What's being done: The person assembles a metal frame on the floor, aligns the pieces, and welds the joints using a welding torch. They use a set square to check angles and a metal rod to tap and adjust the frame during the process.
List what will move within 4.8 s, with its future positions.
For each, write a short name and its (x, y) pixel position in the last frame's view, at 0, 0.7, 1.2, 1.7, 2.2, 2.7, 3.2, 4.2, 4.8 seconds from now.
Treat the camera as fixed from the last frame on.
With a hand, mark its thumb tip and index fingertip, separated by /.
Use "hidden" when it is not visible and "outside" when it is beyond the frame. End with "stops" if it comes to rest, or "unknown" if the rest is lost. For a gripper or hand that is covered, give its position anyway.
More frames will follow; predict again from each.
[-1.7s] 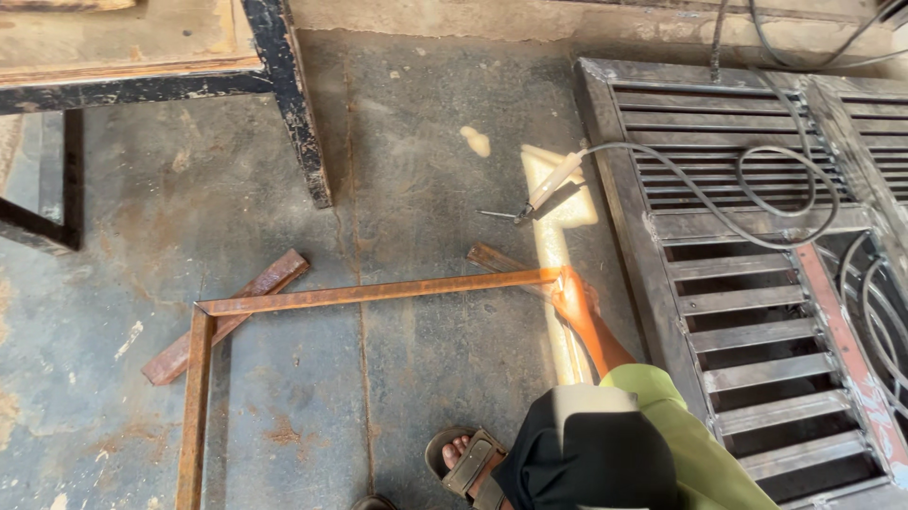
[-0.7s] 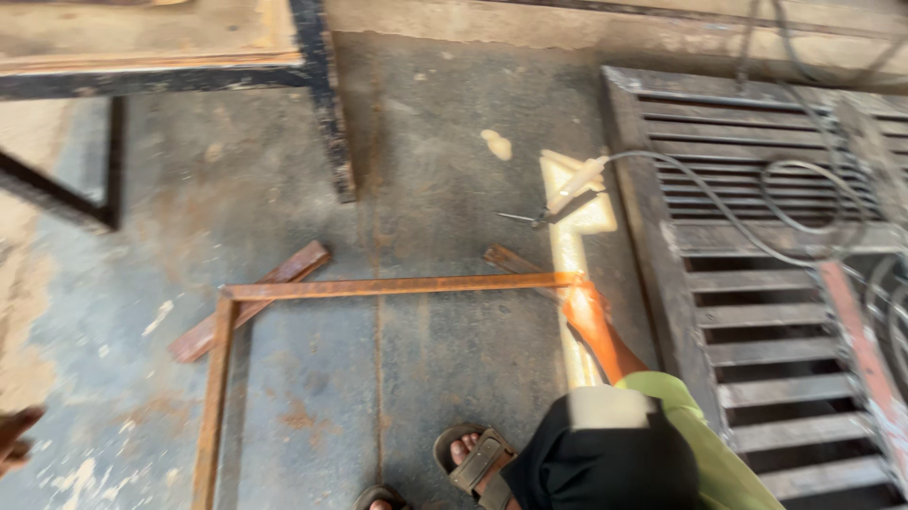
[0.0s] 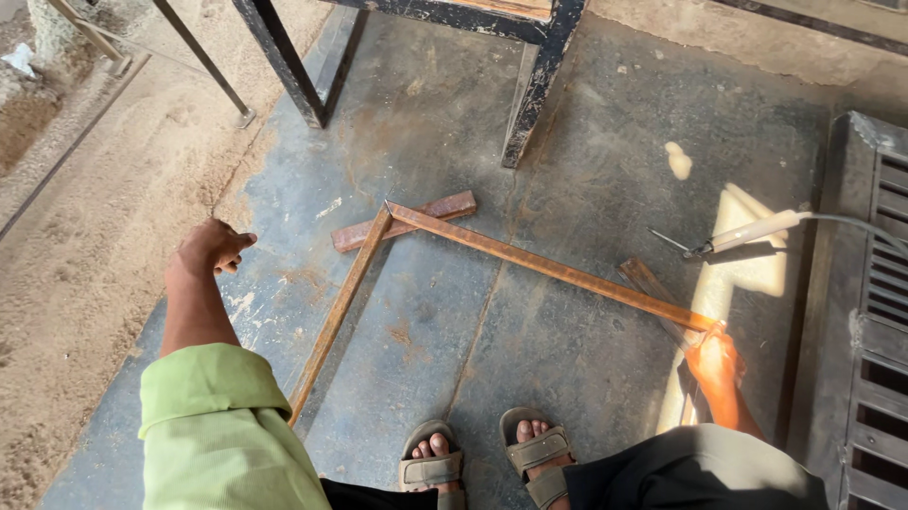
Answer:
short reddish metal tube: (404, 221) (404, 221) (404, 221) (404, 221) (404, 221) (404, 221) (396, 228) (412, 226) (425, 237)
rusty rectangular metal frame: (550, 268) (527, 261) (527, 261) (527, 261) (527, 261) (527, 261) (527, 261) (527, 261) (488, 258)
small dark welding glass: hidden hidden hidden hidden (338, 221) (345, 200) (362, 211) (401, 190) hidden
left hand: (256, 237)/(238, 255) (277, 230)/(259, 242) (274, 220)/(252, 230) (282, 230)/(260, 229) (331, 208)/(349, 210) (335, 236)/(319, 237) (353, 248)/(353, 256) (352, 239)/(334, 234) (344, 252)/(348, 262)
right hand: (693, 332)/(722, 319) (773, 253)/(781, 243) outside (812, 82)/(805, 72) (358, 193)/(345, 174) (349, 200)/(339, 197) (368, 210)/(358, 215) (405, 200)/(394, 197) (394, 203)/(404, 218)

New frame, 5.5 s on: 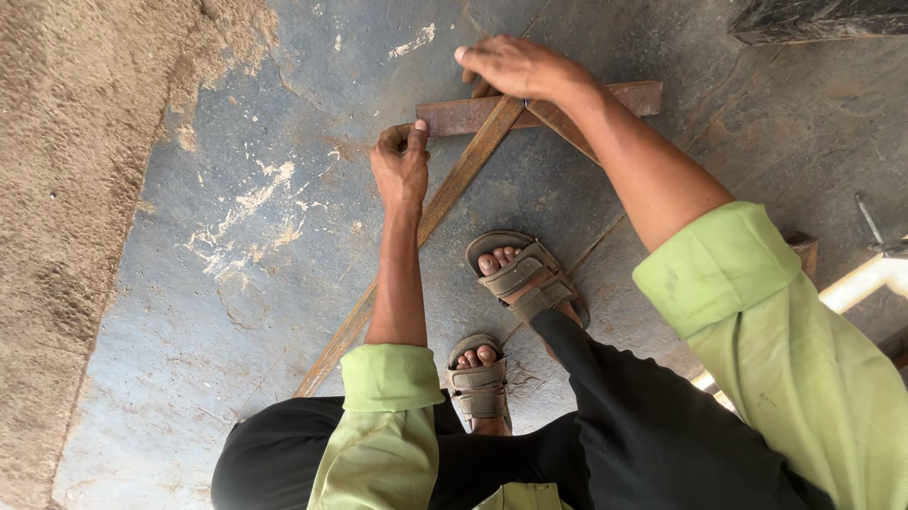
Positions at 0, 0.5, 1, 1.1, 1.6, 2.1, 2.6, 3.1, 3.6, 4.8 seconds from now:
rusty rectangular metal frame: (589, 153) (663, 196) (637, 181) (631, 177) (683, 214) (682, 214) (682, 218) (682, 218) (677, 211) (679, 207)
left hand: (421, 122)/(421, 135) (452, 129)/(426, 106) (509, 121)/(496, 88) (510, 128)/(495, 96) (425, 122)/(421, 128) (425, 123)/(420, 132) (478, 130)/(461, 99) (433, 120)/(404, 106) (418, 120)/(414, 128) (510, 130)/(489, 105)
right hand: (460, 53)/(471, 75) (547, 67)/(540, 37) (535, 122)/(523, 65) (533, 115)/(528, 66) (497, 187)/(501, 135) (492, 187)/(493, 136) (545, 116)/(539, 91) (528, 146)/(532, 112) (482, 182)/(496, 159) (531, 125)/(528, 64)

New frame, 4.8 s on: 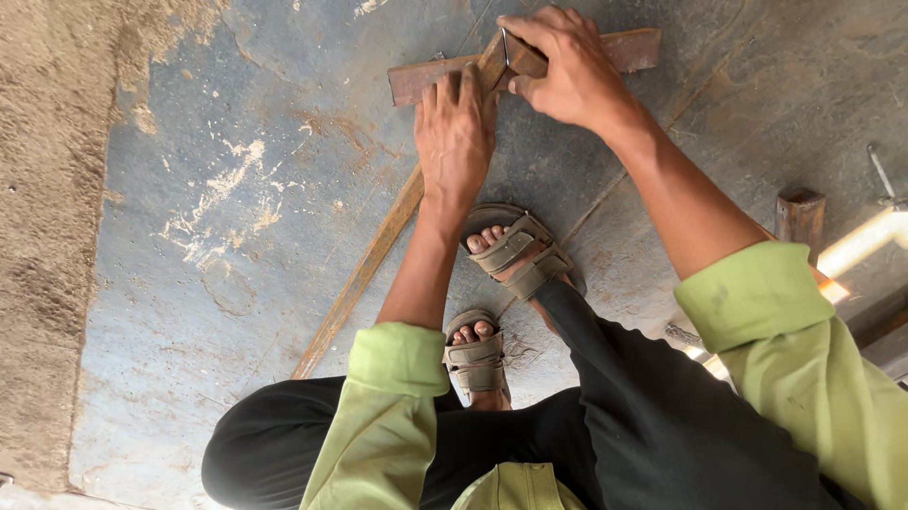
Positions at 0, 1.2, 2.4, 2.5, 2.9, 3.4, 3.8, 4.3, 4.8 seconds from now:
weld-spattered flat metal bar: hidden hidden (790, 353) (780, 356) (745, 410) outside outside (512, 499) (519, 504)
rusty rectangular metal frame: (675, 170) (739, 218) (815, 433) stops
left hand: (490, 92)/(466, 65) (496, 79)/(475, 36) (479, 43)/(442, 12) (521, 56)/(501, 8) (732, 211)/(759, 168) (707, 468)/(722, 441) (684, 488)/(694, 466) (679, 458)/(689, 430) (670, 463)/(677, 431)
right hand: (514, 86)/(508, 15) (553, 80)/(564, 12) (778, 349)/(762, 343) (771, 361)/(761, 351) (741, 420)/(730, 406) outside outside (523, 500)/(504, 494) (521, 509)/(503, 502)

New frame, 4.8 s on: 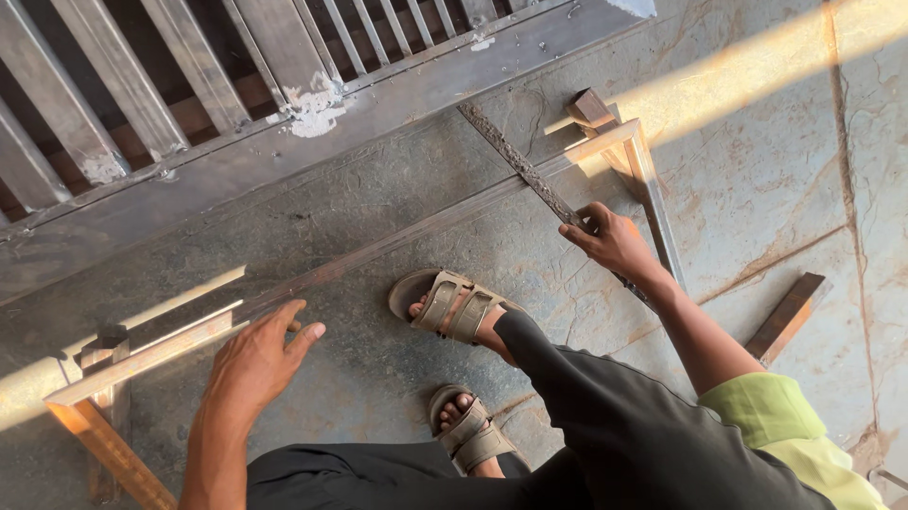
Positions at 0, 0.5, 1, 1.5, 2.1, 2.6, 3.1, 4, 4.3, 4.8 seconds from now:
weld-spattered flat metal bar: (566, 215) (564, 218) (564, 212) (615, 190) (552, 138) (531, 120) (529, 115) (450, 149) (416, 163) (416, 163)
left hand: (319, 328)/(295, 307) (335, 324)/(311, 301) (330, 331)/(308, 302) (310, 346)/(287, 318) (325, 324)/(301, 302) (283, 335)/(260, 323) (283, 330)/(256, 323) outside/(99, 509) outside outside
right hand: (564, 229)/(582, 226) (569, 229)/(581, 243) (563, 223)/(577, 214) (605, 206)/(615, 190) (525, 152)/(531, 135) (490, 134)/(492, 114) (483, 131)/(482, 110) (263, 271)/(209, 223) outside outside

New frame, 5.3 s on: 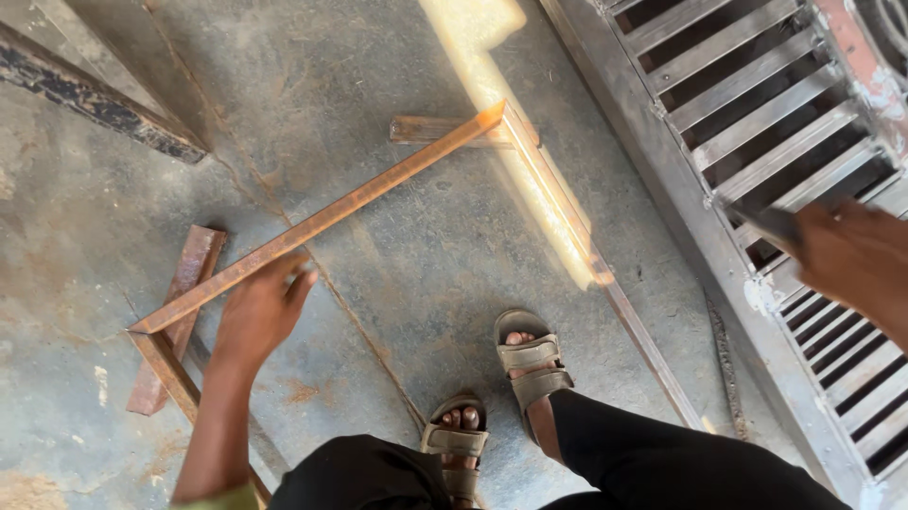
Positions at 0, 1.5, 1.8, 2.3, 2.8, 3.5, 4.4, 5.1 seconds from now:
welding electrode holder: (783, 229) (698, 325) (687, 323) (678, 313) (659, 249) (572, 195) (586, 189) (609, 211)
rusty rectangular metal frame: (321, 221) (308, 228) (308, 227) (328, 214) (348, 204) (357, 193) (345, 202) (349, 196)
left hand: (313, 277)/(304, 260) (496, 127)/(502, 98) (493, 122)/(496, 99) (494, 111)/(487, 109) (502, 105)/(484, 101) (545, 161)/(472, 113) stops
right hand: (760, 249)/(771, 219) (682, 328)/(690, 304) (672, 326)/(686, 298) (663, 317)/(676, 287) (643, 240)/(657, 225) (572, 198)/(588, 163) (588, 198)/(604, 163) (615, 219)/(630, 177)

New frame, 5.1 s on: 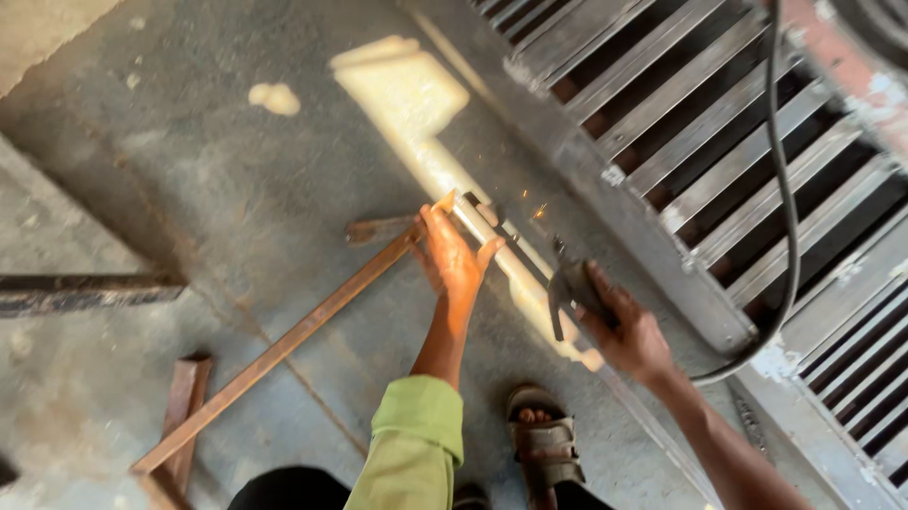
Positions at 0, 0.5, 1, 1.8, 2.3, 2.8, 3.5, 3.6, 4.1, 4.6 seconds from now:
welding electrode holder: (579, 293) (541, 257) (541, 251) outside outside outside outside outside outside outside
rusty rectangular metal frame: (298, 336) (329, 314) (535, 316) (678, 336) stops
left hand: (503, 244)/(427, 210) (508, 245)/(430, 209) (524, 248)/(498, 221) (697, 367)/(694, 339) (698, 362)/(686, 339) (702, 360)/(689, 349) (636, 418)/(629, 386) (636, 425)/(627, 392) (646, 427)/(626, 393) (642, 430)/(622, 398)
right hand: (580, 311)/(591, 263) (546, 271)/(556, 235) (533, 269)/(547, 228) outside outside outside outside outside outside outside

